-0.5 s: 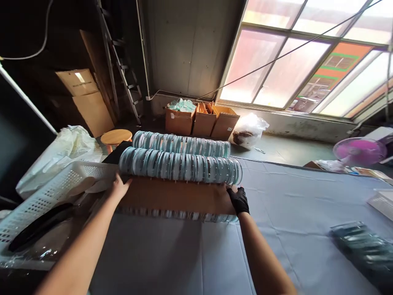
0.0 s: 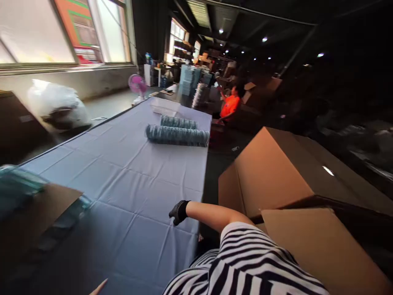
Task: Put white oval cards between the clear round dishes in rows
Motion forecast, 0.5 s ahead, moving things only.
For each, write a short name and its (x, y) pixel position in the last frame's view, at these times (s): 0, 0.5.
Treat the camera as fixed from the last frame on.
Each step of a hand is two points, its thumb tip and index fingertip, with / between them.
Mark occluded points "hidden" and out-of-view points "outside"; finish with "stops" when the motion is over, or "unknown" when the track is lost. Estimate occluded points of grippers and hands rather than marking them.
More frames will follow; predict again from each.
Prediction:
right hand: (174, 227)/(170, 219) (259, 155)/(250, 148)

